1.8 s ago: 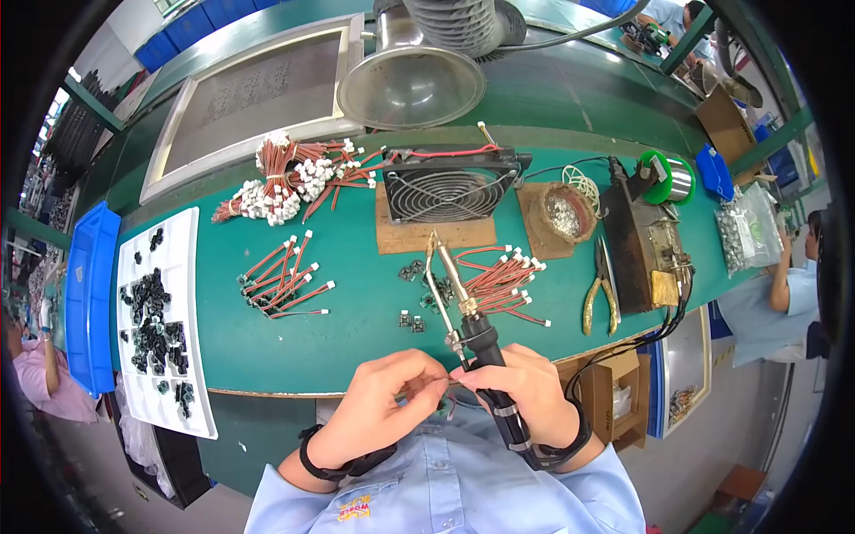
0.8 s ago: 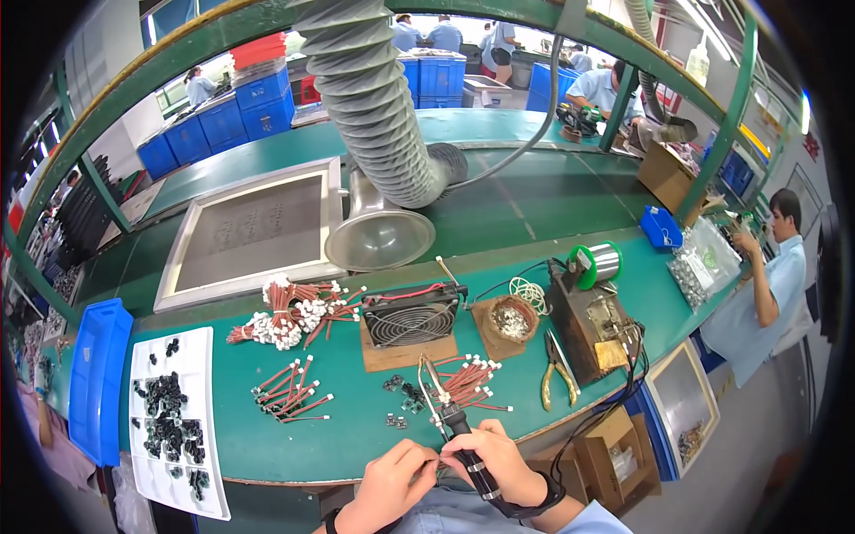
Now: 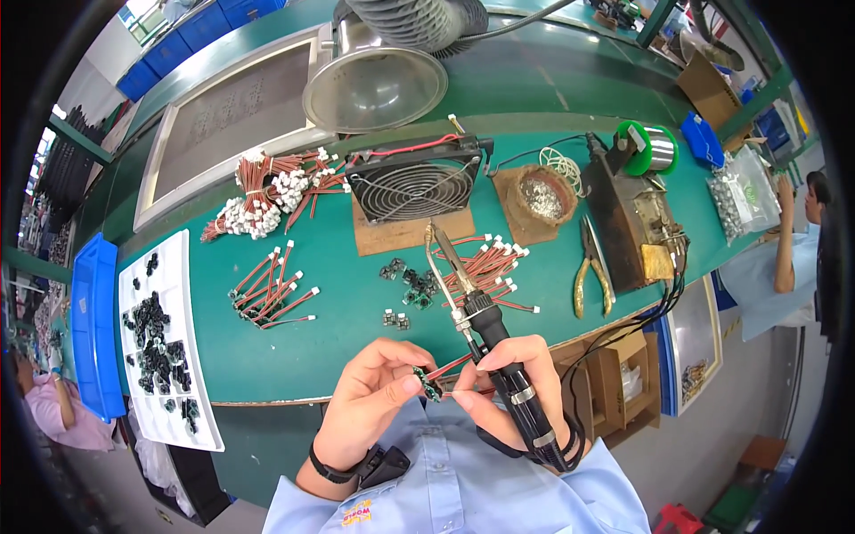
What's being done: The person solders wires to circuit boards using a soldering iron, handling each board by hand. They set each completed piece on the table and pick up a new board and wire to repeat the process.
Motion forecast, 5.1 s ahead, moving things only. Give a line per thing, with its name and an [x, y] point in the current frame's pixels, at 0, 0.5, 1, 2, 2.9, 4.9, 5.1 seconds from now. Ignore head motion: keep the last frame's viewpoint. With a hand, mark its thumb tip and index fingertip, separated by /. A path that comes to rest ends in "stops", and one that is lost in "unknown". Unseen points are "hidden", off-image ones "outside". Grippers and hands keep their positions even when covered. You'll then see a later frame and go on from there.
black soldering iron with solder feed tube: [485, 320] [456, 327] [452, 331] [448, 326] [486, 303] [490, 403] [489, 402]
small green circuit board with attached lead: [429, 384] [417, 387] [413, 388] [418, 387] [416, 382] [386, 335] [386, 337]
red and black wire with white connector: [450, 394] [446, 401] [442, 405] [444, 400] [460, 387] [428, 314] [429, 316]
left hand: [420, 381]/[417, 361] [401, 381]/[413, 366] [399, 383]/[403, 369] [401, 386]/[407, 366] [407, 377]/[410, 361] [383, 338]/[377, 328] [384, 339]/[378, 329]
right hand: [460, 391]/[487, 359] [430, 409]/[459, 372] [427, 410]/[456, 373] [432, 407]/[452, 371] [448, 396]/[473, 342] [486, 437]/[488, 418] [484, 437]/[486, 417]

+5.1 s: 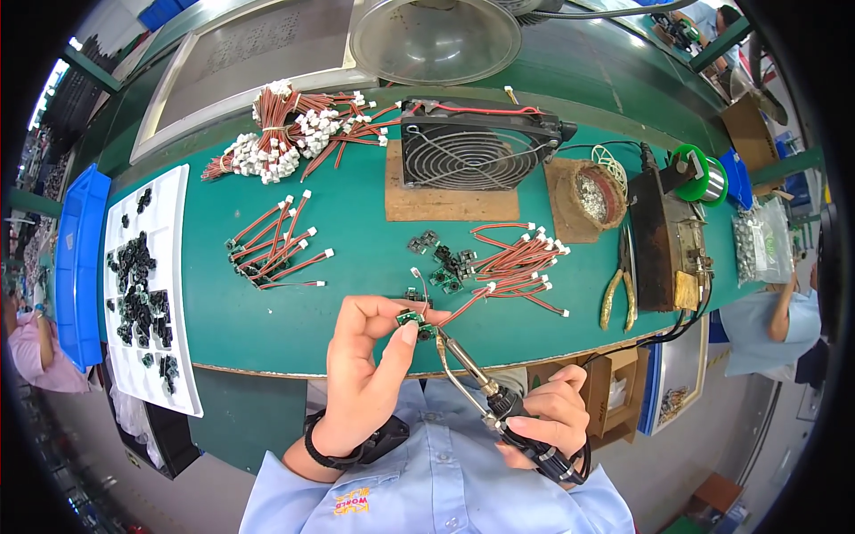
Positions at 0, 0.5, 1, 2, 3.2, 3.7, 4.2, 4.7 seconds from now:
black soldering iron with solder feed tube: [506, 405] [511, 406] [513, 408] [550, 396] [545, 319] [518, 339] [559, 318] [574, 312]
small green circuit board with attached lead: [415, 324] [420, 325] [424, 329] [419, 326] [268, 287] stops
red and black wire with white connector: [466, 306] [470, 307] [471, 309] [473, 307] [300, 281] stops
red and black wire with white connector: hidden hidden hidden hidden [496, 348] [483, 382] [498, 366] [533, 356]
left hand: [410, 325]/[403, 312] [413, 329]/[404, 313] [412, 334]/[406, 319] [410, 331]/[405, 315] [440, 362]/[441, 336] [466, 385]/[471, 377] [457, 370]/[458, 358] [411, 319]/[414, 295]
right hand: [493, 439]/[505, 423] [498, 438]/[508, 423] [500, 439]/[509, 424] [531, 433]/[554, 412] [517, 364]/[526, 348] [497, 395]/[503, 377] [507, 372]/[542, 360] [528, 358]/[569, 344]

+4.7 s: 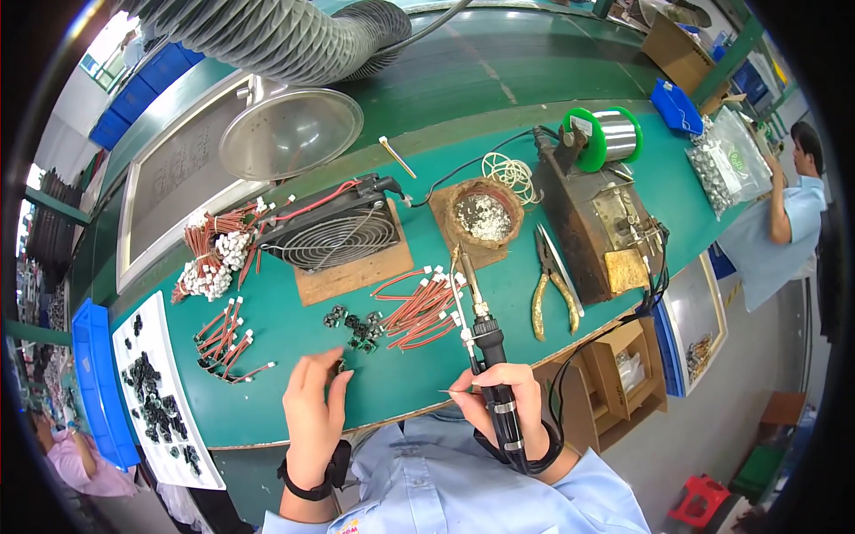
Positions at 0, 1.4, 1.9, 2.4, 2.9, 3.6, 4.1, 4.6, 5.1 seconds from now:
black soldering iron with solder feed tube: [489, 338] [397, 363] [397, 360] [398, 361] [411, 352] [475, 401] [460, 442] stops
small green circuit board: [338, 364] [369, 430] [375, 429] [380, 432] [378, 430] [348, 396] stops
red and black wire with white connector: [454, 391] [380, 433] [386, 432] [398, 430] [397, 425] [387, 360] stops
left hand: [349, 378]/[343, 359] [357, 431]/[367, 409] [362, 430]/[372, 411] [365, 432]/[371, 413] [374, 430]/[378, 411] [354, 399]/[344, 392] [356, 398]/[346, 394] unknown
right hand: [457, 392]/[484, 373] [380, 435]/[397, 409] [386, 436]/[401, 405] [393, 435]/[403, 404] [405, 423]/[410, 398] [460, 467]/[489, 423] [457, 476]/[455, 459] stops

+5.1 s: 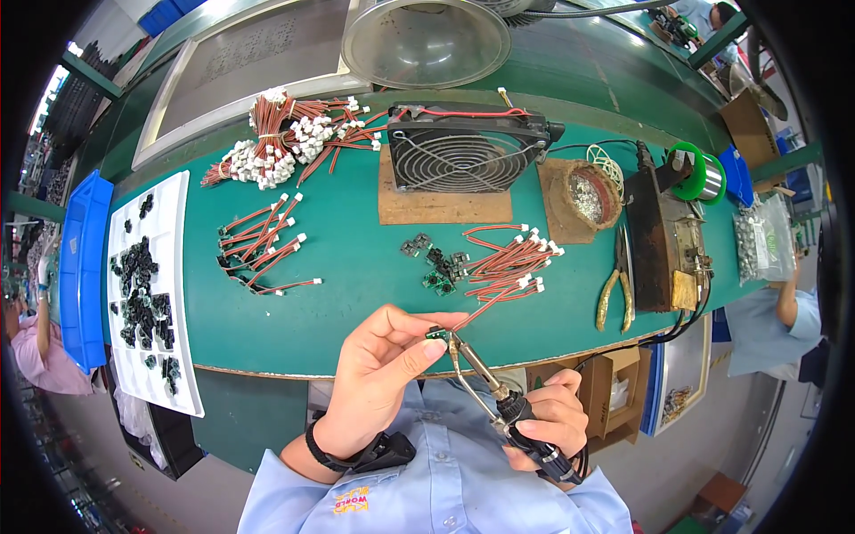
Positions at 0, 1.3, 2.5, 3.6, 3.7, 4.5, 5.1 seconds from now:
black soldering iron with solder feed tube: [514, 409] [602, 285] [522, 317] [512, 325] [501, 331] [549, 301] [522, 310]
small green circuit board: [440, 338] [405, 335] [421, 391] hidden hidden [434, 356] [449, 370]
red and black wire with white connector: [486, 304] [458, 302] [435, 420] hidden hidden [469, 361] [468, 368]
left hand: [437, 344]/[425, 339] [387, 332]/[387, 323] [452, 383]/[455, 375] [448, 386]/[459, 371] [453, 381]/[461, 368] [436, 364]/[440, 343] [446, 363]/[452, 341]
right hand: [496, 442]/[516, 425] [578, 292]/[605, 263] [488, 378]/[506, 355] [489, 383]/[504, 365] [490, 390]/[489, 367] [498, 372]/[547, 340] [479, 385]/[524, 356]

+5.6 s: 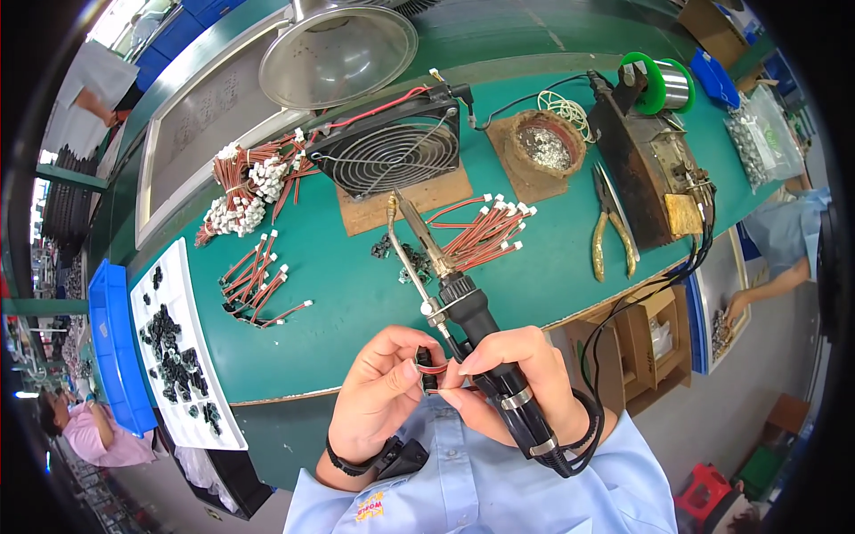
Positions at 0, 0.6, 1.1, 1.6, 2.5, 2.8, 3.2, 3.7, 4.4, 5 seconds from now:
black soldering iron with solder feed tube: [465, 303] [462, 307] [459, 307] [460, 305] [449, 303] [475, 287] [560, 283] [500, 385] stops
small green circuit board: [426, 368] [426, 370] [425, 371] [424, 371] [426, 371] [429, 371] [402, 338] [380, 320] stops
red and black wire with white connector: [436, 368] [434, 370] [435, 372] [439, 373] [435, 376] [449, 364] [419, 304] [382, 289] stops
red and black wire with white connector: [445, 388] [452, 391] [453, 391] [454, 389] [450, 388] [454, 383] [458, 316] [422, 285] stops
left hand: [405, 366]/[424, 340] [406, 365]/[425, 341] [407, 367]/[420, 342] [406, 375]/[413, 345] [410, 372]/[419, 349] [419, 374]/[424, 356] [396, 335]/[395, 331] [380, 322]/[366, 318] stops
right hand: [444, 393]/[474, 360] [446, 392]/[472, 359] [452, 392]/[471, 356] [453, 396]/[474, 357] [452, 397]/[467, 358] [460, 380]/[481, 342] [496, 367]/[534, 310] [499, 424]/[504, 395] stops

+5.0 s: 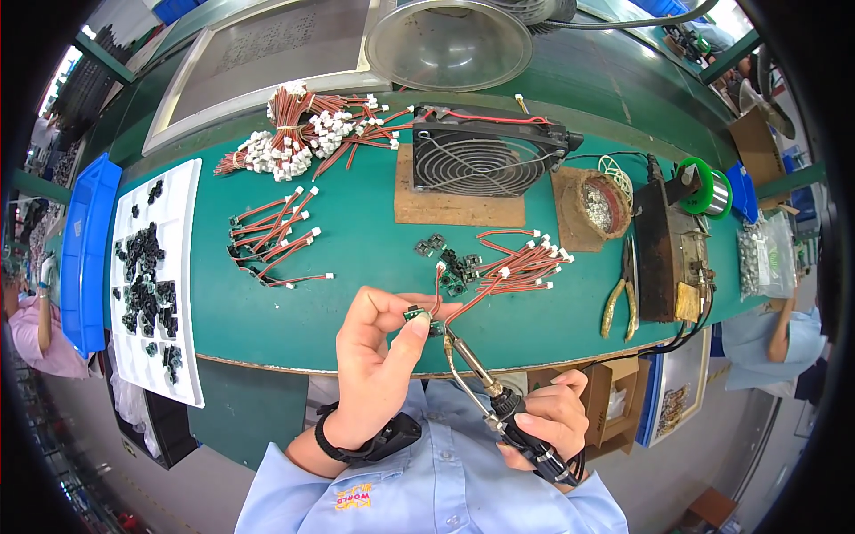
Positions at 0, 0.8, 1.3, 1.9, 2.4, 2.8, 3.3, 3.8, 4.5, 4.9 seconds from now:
black soldering iron with solder feed tube: [508, 406] [615, 346] [571, 277] [554, 291] [554, 308] [531, 337] [566, 322] [568, 316] [553, 318] [557, 326]
small green circuit board: [423, 320] [421, 322] [282, 273] [258, 270] stops
red and black wire with white connector: [438, 290] [450, 296] [311, 248] hidden hidden hidden hidden hidden hidden hidden
red and black wire with white connector: [476, 298] [487, 310] [323, 259] [297, 260] stops
red and black wire with white connector: hidden hidden [531, 304] [506, 307] [504, 341] [495, 379] [505, 368] [512, 364] [494, 374] [498, 398]
small green circuit board: hidden hidden hidden [448, 281] [461, 309] [448, 320] [447, 320] [420, 340] [438, 358] [476, 399]
left hand: [424, 319]/[413, 314] [418, 317]/[412, 315] [284, 279]/[284, 271] [426, 314]/[442, 252] [450, 377]/[470, 327] [479, 385]/[482, 379] [458, 348]/[445, 334] [405, 337]/[406, 310] [430, 368]/[439, 354] [464, 392]/[464, 371]
right hand: [494, 440]/[513, 419] [581, 372]/[611, 344] [532, 311]/[547, 295] [524, 328]/[532, 308] [519, 355]/[533, 337] [495, 385]/[522, 367] [511, 373]/[552, 357] [516, 368]/[557, 352] [501, 378]/[545, 354] [499, 400]/[553, 374]

